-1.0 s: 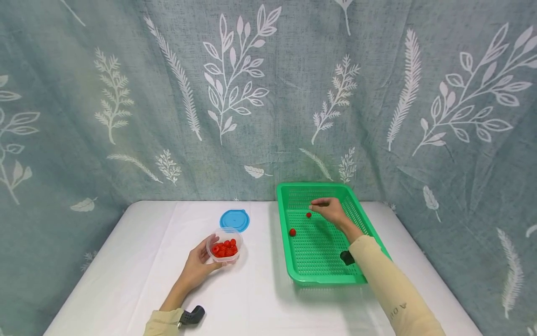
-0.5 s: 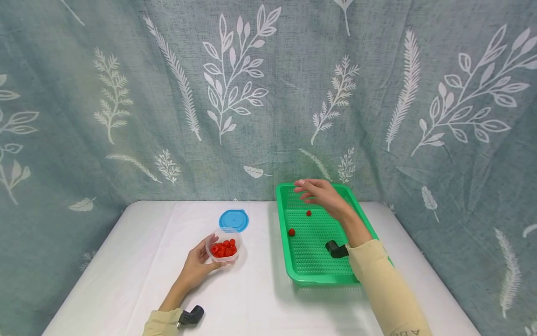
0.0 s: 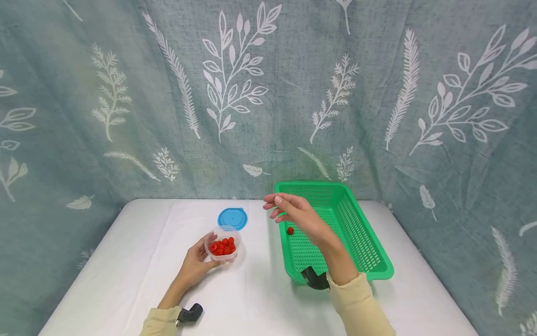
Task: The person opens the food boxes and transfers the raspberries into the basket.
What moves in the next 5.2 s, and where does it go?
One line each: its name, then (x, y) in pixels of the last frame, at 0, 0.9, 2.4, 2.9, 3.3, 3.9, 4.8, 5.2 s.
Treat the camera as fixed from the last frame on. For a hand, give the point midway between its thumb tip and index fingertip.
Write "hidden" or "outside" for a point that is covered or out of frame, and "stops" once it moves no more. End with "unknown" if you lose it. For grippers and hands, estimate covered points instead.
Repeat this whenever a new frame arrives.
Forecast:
red raspberry: hidden hidden hidden hidden hidden hidden (218, 236) (226, 226)
right hand: (275, 199) (242, 235) (225, 244) (225, 243) (224, 244) (225, 241) (227, 234) (234, 224)

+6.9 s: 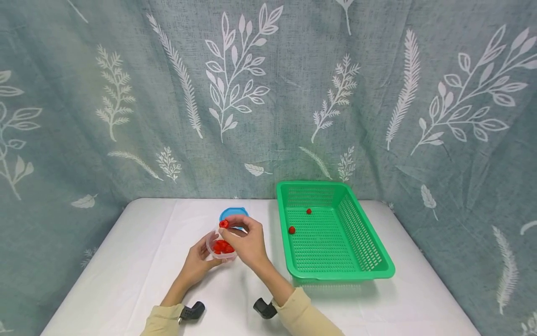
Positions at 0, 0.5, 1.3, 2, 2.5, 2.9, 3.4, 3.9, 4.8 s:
red raspberry: (224, 224) (239, 216) (299, 189) (315, 190) (315, 194) (314, 198) (312, 200) (289, 213) (289, 213)
right hand: (230, 223) (245, 216) (300, 190) (316, 189) (318, 195) (316, 199) (316, 201) (317, 199) (287, 198)

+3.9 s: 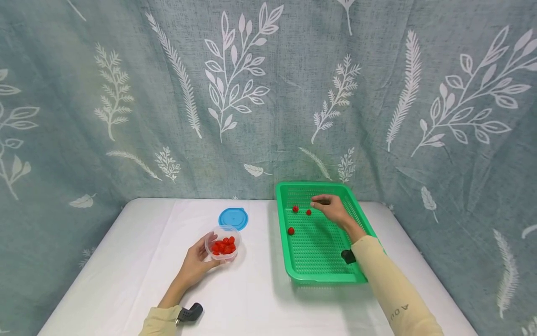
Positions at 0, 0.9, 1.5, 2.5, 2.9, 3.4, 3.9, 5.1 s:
right hand: (316, 200) (287, 199) (256, 231) (238, 241) (234, 236) (230, 240) stops

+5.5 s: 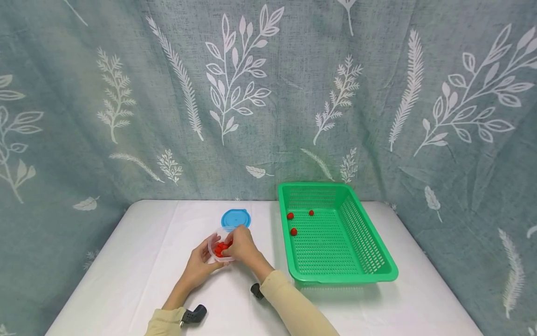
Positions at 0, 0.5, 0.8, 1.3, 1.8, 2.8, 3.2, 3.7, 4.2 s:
red raspberry: hidden hidden hidden hidden (224, 240) (223, 226) (224, 222) (247, 205) (283, 190)
right hand: (232, 247) (233, 246) (233, 245) (233, 243) (231, 240) (233, 226) (235, 223) (255, 209) (287, 193)

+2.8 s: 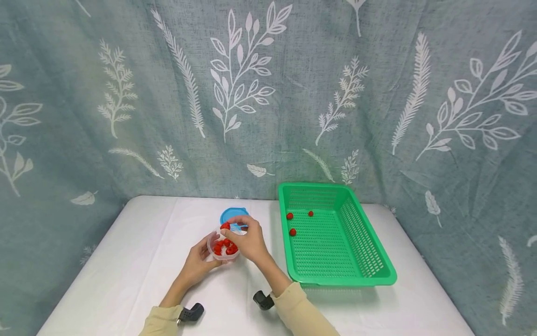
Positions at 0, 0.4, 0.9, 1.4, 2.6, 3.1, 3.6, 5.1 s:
red raspberry: (225, 227) (227, 223) (252, 208) (288, 192) (316, 197) (321, 229) stops
right hand: (232, 225) (235, 222) (256, 208) (288, 194) (316, 198) (318, 198) (314, 193) (246, 244)

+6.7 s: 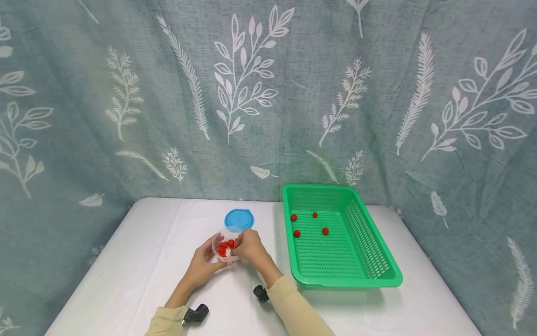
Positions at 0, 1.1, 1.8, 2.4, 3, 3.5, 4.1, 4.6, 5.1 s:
red raspberry: hidden hidden hidden (235, 239) (231, 233) (228, 231) (230, 226) (263, 205) (285, 201)
right hand: (241, 248) (239, 250) (238, 248) (239, 237) (237, 231) (234, 228) (237, 225) (268, 206) (289, 202)

